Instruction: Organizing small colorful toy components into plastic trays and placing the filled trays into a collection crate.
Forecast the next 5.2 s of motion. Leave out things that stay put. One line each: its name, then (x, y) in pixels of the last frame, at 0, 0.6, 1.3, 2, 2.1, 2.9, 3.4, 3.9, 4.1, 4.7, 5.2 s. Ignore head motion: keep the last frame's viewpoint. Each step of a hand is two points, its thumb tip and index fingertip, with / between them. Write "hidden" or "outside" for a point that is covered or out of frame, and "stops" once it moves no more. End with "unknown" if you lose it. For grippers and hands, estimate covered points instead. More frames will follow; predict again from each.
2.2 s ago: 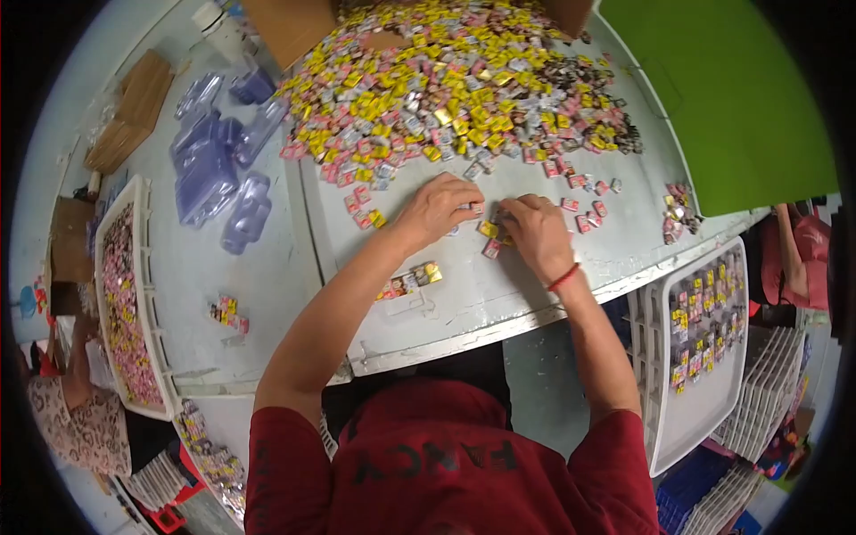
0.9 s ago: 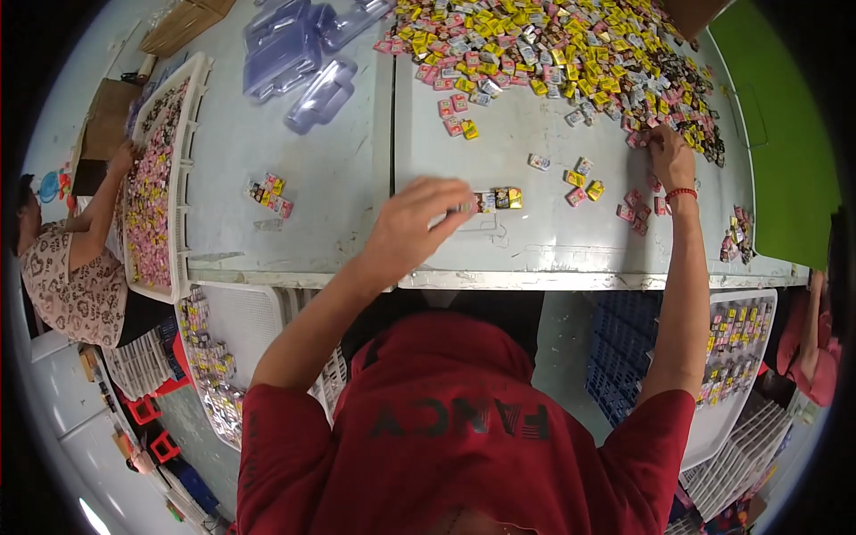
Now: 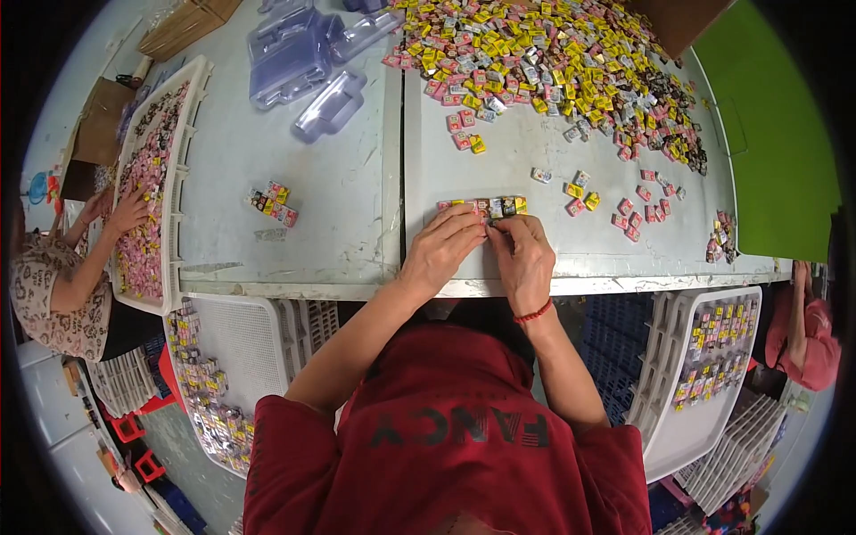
left hand: (479, 238)/(481, 225) (467, 243)/(465, 224) (474, 238)/(469, 231) (468, 230)/(461, 227) (469, 231)/(463, 224) (504, 252)/(508, 201) (477, 271)/(472, 206) (471, 265)/(471, 217) (471, 264)/(471, 219) (488, 252)/(494, 204) unknown
right hand: (495, 232)/(500, 224) (500, 240)/(500, 232) (500, 244)/(499, 234) (502, 245)/(498, 233) (502, 246)/(500, 233) (523, 225)/(522, 208) (506, 241)/(509, 208) (486, 260)/(502, 213) (485, 260)/(502, 212) (509, 238)/(502, 215) (505, 239)/(500, 222)

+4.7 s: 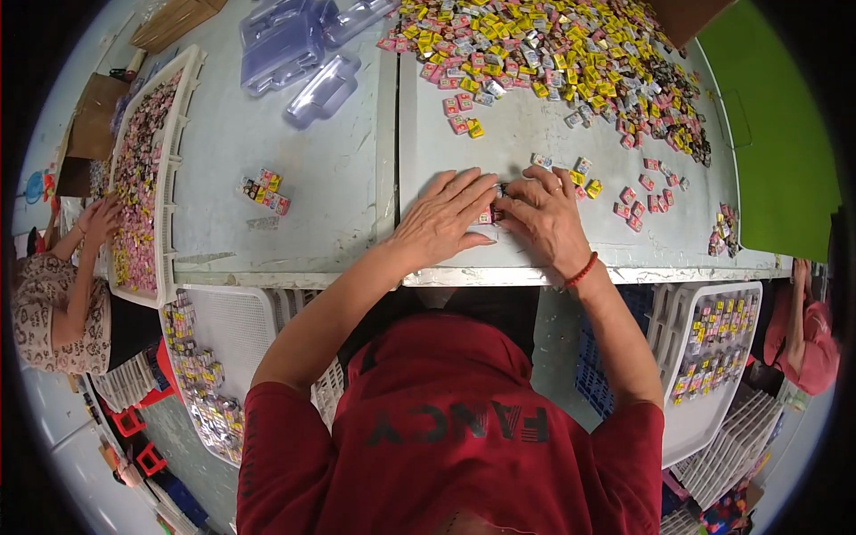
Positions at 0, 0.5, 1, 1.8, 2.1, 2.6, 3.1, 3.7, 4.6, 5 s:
clear plastic tray filled with colorful pieces: (491, 211) (491, 211) (476, 199) (414, 207) (274, 195) (260, 192) stops
clear plastic blister tray: hidden hidden hidden hidden hidden hidden hidden hidden (315, 85) (507, 218)
right hand: (506, 225)/(499, 201) (502, 226)/(497, 209) (515, 241)/(522, 218) (471, 220)/(469, 213) (359, 200)/(360, 193) (352, 201)/(352, 199) (387, 234)/(384, 230) (387, 244)/(381, 237) (370, 245)/(365, 233) (552, 209)/(557, 197)

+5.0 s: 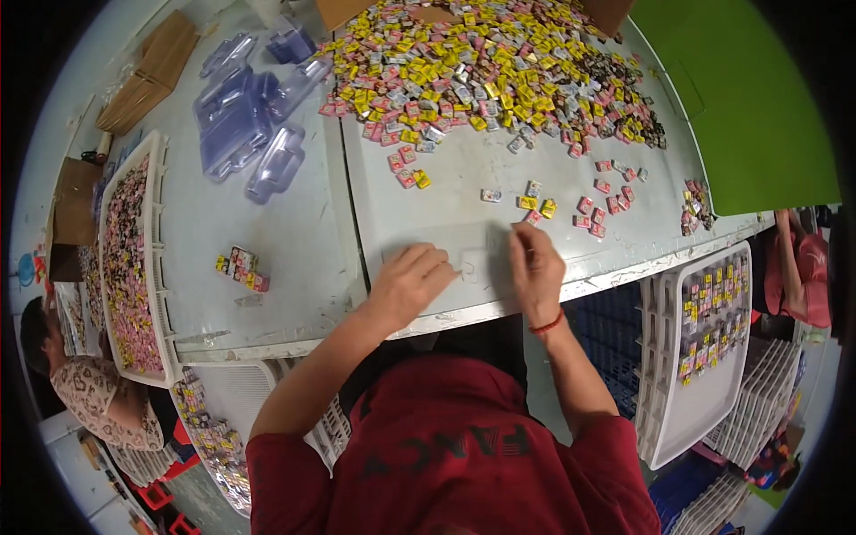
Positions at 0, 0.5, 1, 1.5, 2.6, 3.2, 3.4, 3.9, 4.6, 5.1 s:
small yellow toy piece: (527, 202) (527, 202) (520, 198) (518, 211) (511, 200) (515, 203) (518, 202) (519, 201) (523, 202) (483, 212)
small pink toy piece: (534, 218) hidden hidden hidden (523, 203) (526, 206) (530, 204) (532, 206) (535, 204) (496, 213)
small silver toy piece: (491, 195) (495, 199) (504, 197) (505, 204) (498, 203) (504, 200) (506, 199) (510, 199) hidden hidden
dark brown toy pieces: hidden hidden hidden hidden hidden hidden (604, 153) (606, 155) (606, 146) (552, 225)
left hand: (444, 279)/(447, 268) (492, 207)/(501, 189) (503, 212)/(505, 193) (500, 215)/(511, 196) (497, 214)/(508, 186) (503, 219)/(515, 193) (503, 213)/(515, 186) (502, 215)/(516, 187) (517, 222)/(529, 192) (532, 213)/(538, 196)
right hand: (515, 239)/(517, 226) (524, 220)/(538, 205) (530, 209)/(536, 195) (526, 219)/(534, 204) (560, 192)/(566, 175) (603, 144)/(608, 140) (634, 144)/(633, 146) (609, 158)/(617, 148) (603, 150)/(605, 139) (560, 232)/(556, 207)

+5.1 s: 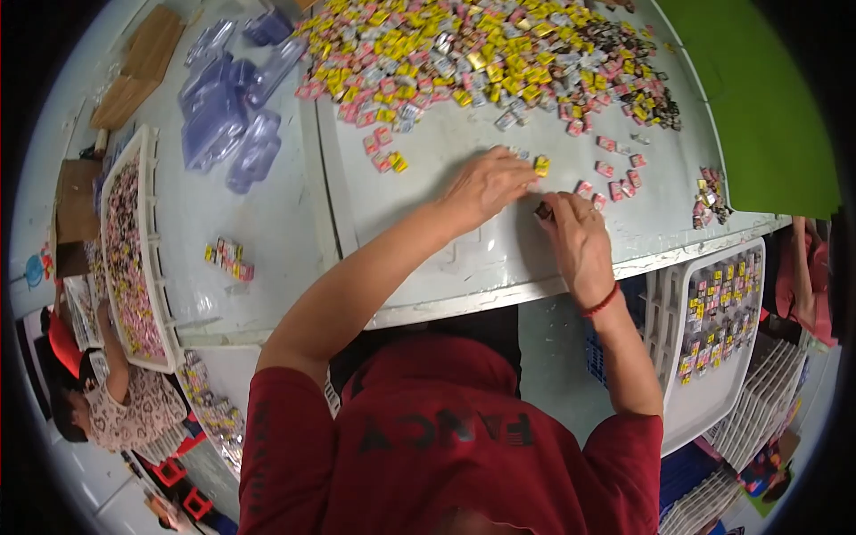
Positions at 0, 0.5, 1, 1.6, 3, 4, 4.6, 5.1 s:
small yellow toy piece: (465, 197) (400, 219) (405, 225) (411, 231) (418, 230) stops
small pink toy piece: (480, 199) (416, 219) (420, 229) (430, 229) stops
dark brown toy pieces: (544, 210) (492, 231) (433, 226) (446, 225) stops
left hand: (525, 195)/(532, 177) (417, 228)/(417, 206) (420, 241)/(422, 226) (416, 242)/(412, 219) (423, 263)/(411, 227) (437, 278)/(436, 215) (493, 150)/(500, 126) (547, 124)/(550, 112)
right hand: (554, 218)/(550, 191) (504, 239)/(497, 217) (452, 237)/(442, 220) (463, 238)/(459, 226) (453, 258)/(467, 225) (523, 179)/(538, 144) (537, 165)/(539, 131) (564, 99)/(566, 82)

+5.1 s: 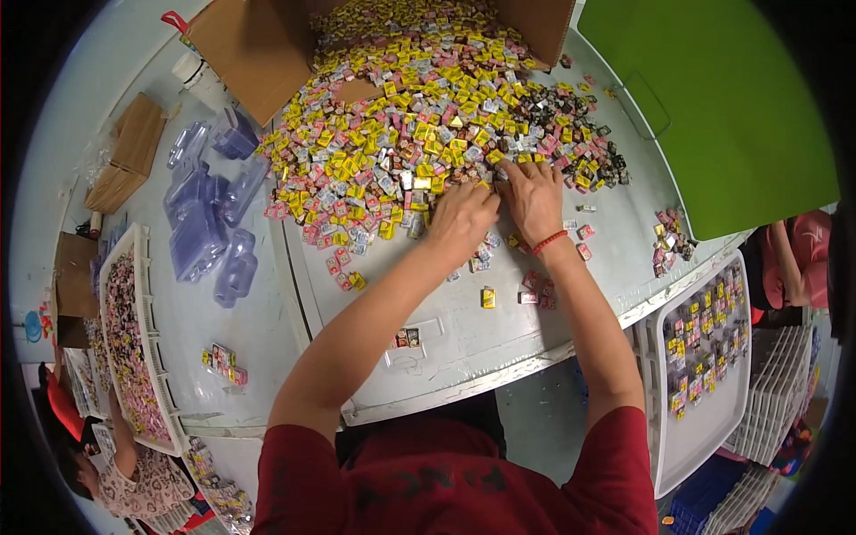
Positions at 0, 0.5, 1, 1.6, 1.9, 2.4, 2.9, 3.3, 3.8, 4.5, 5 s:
left hand: (491, 214)/(492, 202) (489, 218)/(493, 211) (495, 220)/(501, 211) (445, 236)/(439, 211) (382, 284)/(373, 264) (420, 339)/(415, 319) (432, 330)/(427, 322) (427, 329)/(423, 324) (409, 344)/(397, 310) (411, 328)/(408, 303) (490, 305)/(492, 288)
right hand: (506, 183)/(505, 166) (513, 209)/(510, 192) (614, 178)/(621, 161) (579, 231)/(579, 218) (587, 216)/(592, 209) (467, 301)/(459, 284) (450, 313)/(449, 299) (443, 313)/(442, 298) (447, 328)/(441, 310) (492, 332)/(495, 312) (523, 306)/(526, 295)

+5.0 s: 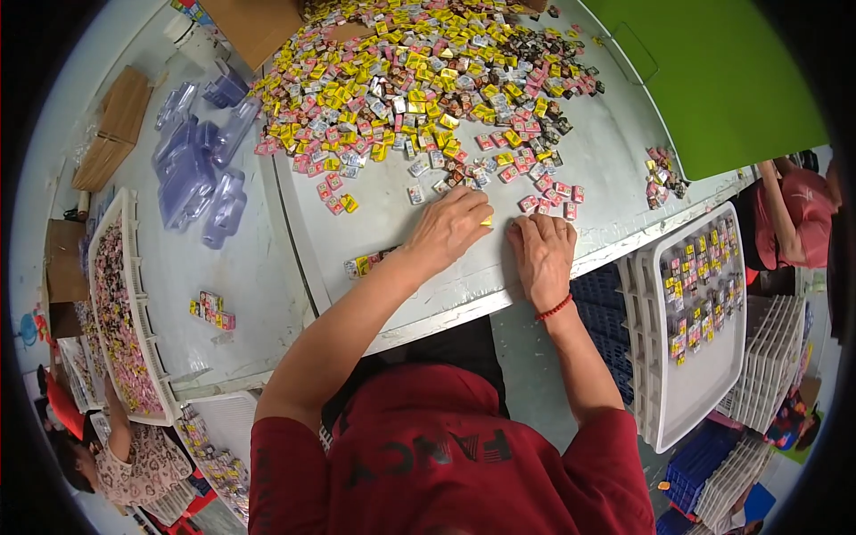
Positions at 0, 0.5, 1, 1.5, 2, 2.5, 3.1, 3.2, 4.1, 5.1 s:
small yellow toy piece: (487, 221) (475, 218) (447, 201) (450, 192) (436, 178) (448, 198) (435, 189) hidden hidden hidden
left hand: (484, 230)/(486, 212) (470, 228)/(474, 209) (449, 211)/(446, 197) (454, 202)/(451, 185) (434, 186)/(439, 161) (441, 214)/(454, 190) (432, 201)/(451, 183) (432, 198)/(452, 181) (475, 220)/(486, 202) (399, 286)/(394, 277)
right hand: (518, 230)/(521, 219) (517, 212)/(524, 196) (489, 202)/(489, 184) (490, 200)/(496, 183) (487, 194)/(491, 176) (498, 198)/(498, 182) (495, 214)/(491, 193) (496, 214)/(493, 194) (497, 220)/(494, 195) (418, 279)/(416, 270)

